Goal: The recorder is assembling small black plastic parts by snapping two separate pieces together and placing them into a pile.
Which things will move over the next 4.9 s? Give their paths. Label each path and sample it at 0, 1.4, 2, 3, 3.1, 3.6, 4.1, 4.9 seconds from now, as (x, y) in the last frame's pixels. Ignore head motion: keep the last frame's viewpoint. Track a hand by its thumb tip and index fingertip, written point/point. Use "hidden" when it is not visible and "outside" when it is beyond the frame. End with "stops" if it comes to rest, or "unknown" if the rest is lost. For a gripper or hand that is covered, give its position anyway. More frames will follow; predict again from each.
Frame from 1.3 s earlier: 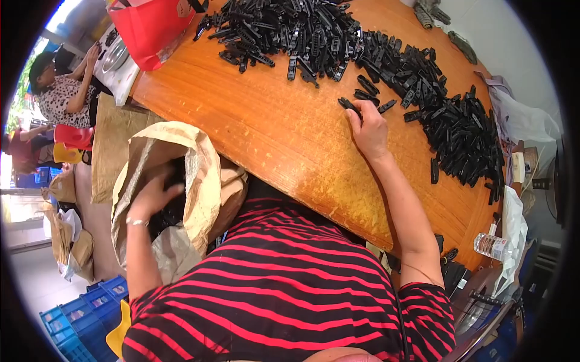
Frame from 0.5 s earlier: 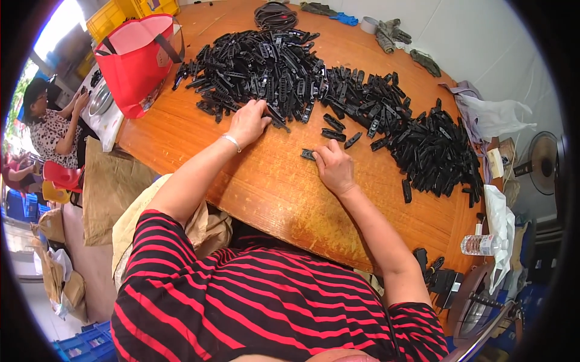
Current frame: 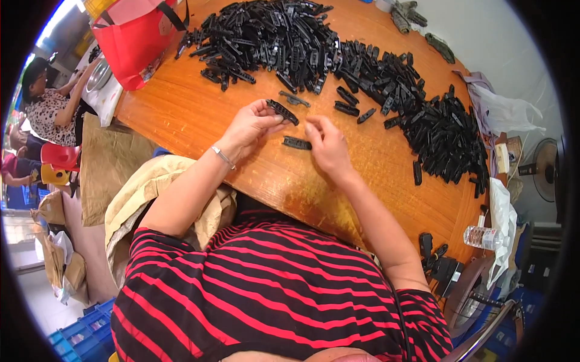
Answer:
black plastic clip base: (297, 143) (294, 144) (292, 140) (292, 165) stops
slotted black plastic clip piece: (283, 111) (293, 140) (292, 137) (292, 163) stops
black plastic clip base: (346, 109) (346, 109) (346, 109) (294, 130) (291, 128) (302, 134) (301, 133) (297, 157)
slotted black plastic clip piece: (295, 99) (295, 99) (295, 99) (282, 102) (279, 111) (303, 129) (301, 131) (297, 156)
left hand: (282, 113)/(280, 104) (292, 135)/(283, 134) (289, 135)/(278, 132) (290, 108)/(281, 95) (296, 106)/(282, 92) (298, 119)/(293, 120) (296, 125)/(287, 126) (281, 91)/(283, 81)
right hand: (308, 125)/(309, 121) (300, 139)/(313, 142) (300, 137)/(314, 139) (299, 136)/(306, 131) (299, 126)/(307, 121) (313, 124)/(316, 130) (309, 127)/(316, 132) (371, 115)/(370, 106)

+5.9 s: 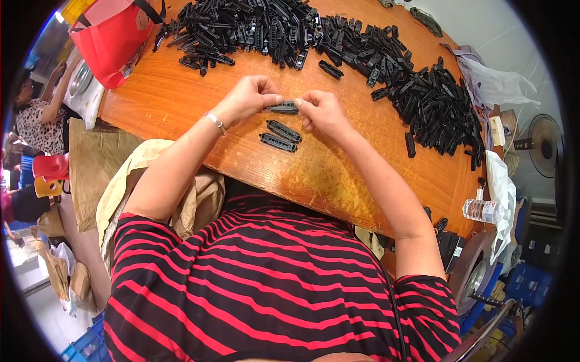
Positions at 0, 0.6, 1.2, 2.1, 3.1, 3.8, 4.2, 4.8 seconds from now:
black plastic clip base: (284, 131) (284, 131) (284, 131) (284, 131) (284, 131) (284, 131) (281, 144) (269, 139)
slotted black plastic clip piece: (284, 129) (284, 129) (284, 129) (284, 129) (284, 129) (284, 129) (280, 142) (269, 137)
black plastic clip base: (284, 110) (286, 111) (285, 128) (282, 125) (282, 125) (282, 125) (289, 130) (282, 120)
slotted black plastic clip piece: (284, 106) (286, 107) (285, 125) (282, 123) (282, 123) (282, 123) (289, 128) (282, 118)
black plastic clip base: (331, 70) (331, 70) (331, 70) (287, 97) (288, 100) (289, 107) (295, 125) (294, 114)
slotted black plastic clip piece: hidden hidden hidden (281, 69) (289, 96) (290, 103) (296, 121) (298, 108)
left hand: (281, 97)/(274, 95) (283, 102)/(271, 104) (276, 115)/(267, 107) (278, 81)/(267, 71) (284, 87)/(278, 88) (283, 100)/(274, 96) (274, 157)/(294, 102) (275, 144)/(294, 96)
right hand: (295, 99)/(295, 103) (295, 102)/(302, 107) (292, 126)/(299, 128) (291, 103)/(298, 89) (296, 94)/(301, 99) (298, 104)/(310, 106) (298, 137)/(301, 115) (290, 116)/(290, 104)

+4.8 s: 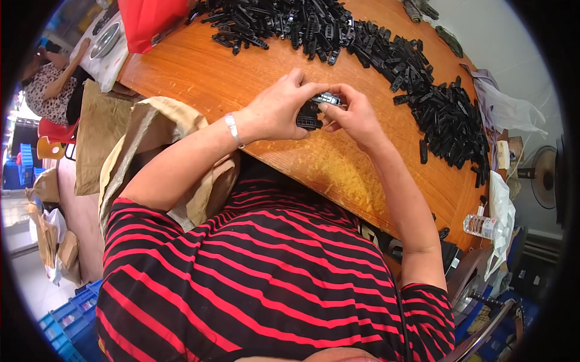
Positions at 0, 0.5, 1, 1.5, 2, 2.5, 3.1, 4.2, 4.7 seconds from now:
bunch of slotted black plastic pieces: hidden hidden (318, 40) (318, 40) (327, 39) (318, 46) (316, 47) (303, 60) (314, 65)
bunch of black plastic clip bases: hidden hidden (369, 49) (369, 49) (367, 47) (368, 90) stops
left hand: (300, 128)/(327, 86) (163, 186)/(160, 139) (179, 166)/(169, 143) (234, 54)/(229, 45) (329, 62)/(336, 45) (312, 65)/(322, 52) (314, 65)/(324, 51) (302, 48)/(300, 32) (305, 48)/(304, 37)
right hand: (319, 105)/(319, 94) (176, 134)/(173, 113) (306, 109)/(302, 104) (361, 73)/(363, 67) (348, 68)/(352, 56) (361, 53)/(367, 50) (357, 48)/(364, 44) (300, 49)/(306, 39) (361, 47)/(367, 37)

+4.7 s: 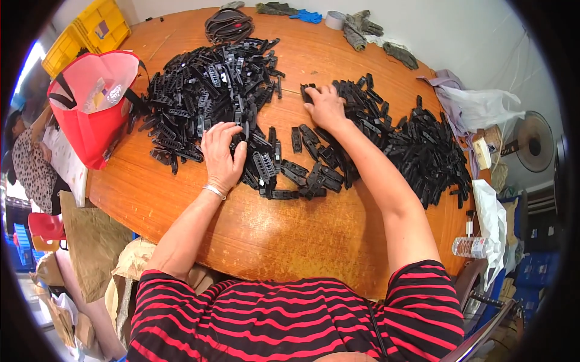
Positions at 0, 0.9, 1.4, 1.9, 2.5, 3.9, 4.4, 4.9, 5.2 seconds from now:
bunch of slotted black plastic pieces: (256, 158) (263, 164) (248, 178) (248, 179) (225, 200) stops
bunch of black plastic clip bases: (317, 177) (322, 174) (298, 182) (300, 186) (299, 208) stops
black plastic clip base: hidden hidden (281, 196) (281, 197) (262, 229) (268, 229) (266, 224) (266, 258) (157, 303)
slotted black plastic clip piece: hidden hidden hidden (244, 175) (244, 220) (267, 225) (265, 220) (262, 252) (154, 298)
left hand: (242, 142)/(239, 128) (246, 158)/(245, 144) (239, 181)/(242, 170) (237, 179)/(240, 172) (245, 221)/(243, 210) (262, 216)/(250, 216) (261, 213)/(248, 214) (264, 261)/(255, 254) (161, 308)/(155, 299)
right hand: (306, 106)/(309, 90) (288, 199)/(289, 181) (284, 197)/(284, 188) (285, 203)/(287, 197) (269, 233)/(271, 224) (273, 224)/(282, 223) (271, 220)/(284, 220) (287, 240)/(289, 234) (311, 204)/(304, 195)

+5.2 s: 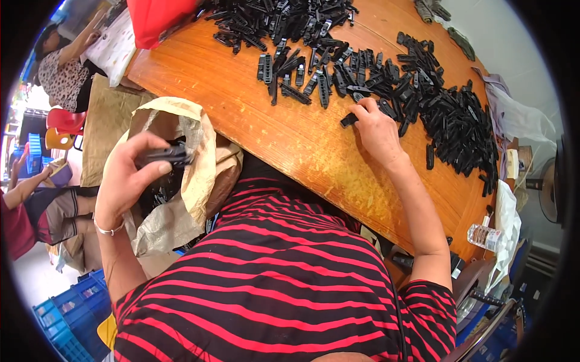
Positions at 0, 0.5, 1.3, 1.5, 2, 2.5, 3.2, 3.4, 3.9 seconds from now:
black plastic clip base: (350, 119) (299, 131) (298, 133) (302, 134) (299, 135) (296, 142) hidden hidden hidden
slotted black plastic clip piece: (274, 91) (274, 86) (298, 129) (302, 130) (299, 132) (296, 138) hidden hidden hidden
black plastic clip base: hidden (361, 103) (361, 103) (361, 103) (361, 103) (361, 103) (361, 105) (355, 115) (311, 137)
left hand: (170, 166)/(168, 154) (280, 98)/(261, 95) (287, 125)/(282, 126) (291, 126)/(285, 127) (292, 127)/(281, 126) (285, 129)/(275, 123) (171, 148)/(165, 148) (228, 99)/(219, 95) (288, 96)/(291, 90)
right hand: (358, 122)/(355, 110) (302, 138)/(307, 126) (310, 125)/(309, 125) (312, 128)/(315, 132) (305, 132)/(315, 134) (307, 137)/(318, 140) (362, 111)/(366, 99) (361, 118)/(360, 109) (322, 135)/(327, 137)

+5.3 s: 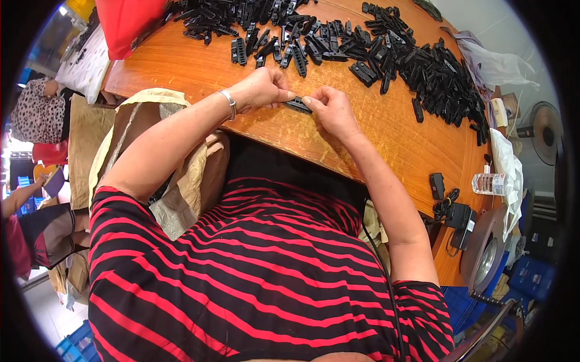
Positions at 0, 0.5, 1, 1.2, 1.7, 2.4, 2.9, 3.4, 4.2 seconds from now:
black plastic clip base: (298, 107) (300, 104) (302, 103) (303, 102) (310, 110) hidden hidden hidden hidden
slotted black plastic clip piece: (298, 103) (300, 101) (302, 99) (303, 98) (310, 106) hidden hidden hidden hidden
black plastic clip base: (362, 75) (362, 75) (362, 75) (362, 75) (362, 75) (358, 74) (299, 106) (298, 109) (303, 111)
slotted black plastic clip piece: hidden hidden hidden hidden (260, 67) (260, 67) (262, 67) (272, 72) (303, 107)
left hand: (294, 96)/(282, 95) (296, 95)/(280, 92) (299, 92)/(284, 86) (301, 93)/(287, 87) (308, 99)/(298, 106) (138, 151)/(136, 142) (262, 67)/(261, 62) (269, 69)/(265, 66) (296, 102)/(290, 102)
right hand: (303, 100)/(311, 102) (306, 100)/(316, 103) (307, 99)/(320, 101) (308, 99)/(321, 99) (317, 101)/(325, 101) (358, 81)/(365, 72) (305, 103)/(308, 103) (304, 91)/(307, 87) (314, 104)/(319, 107)

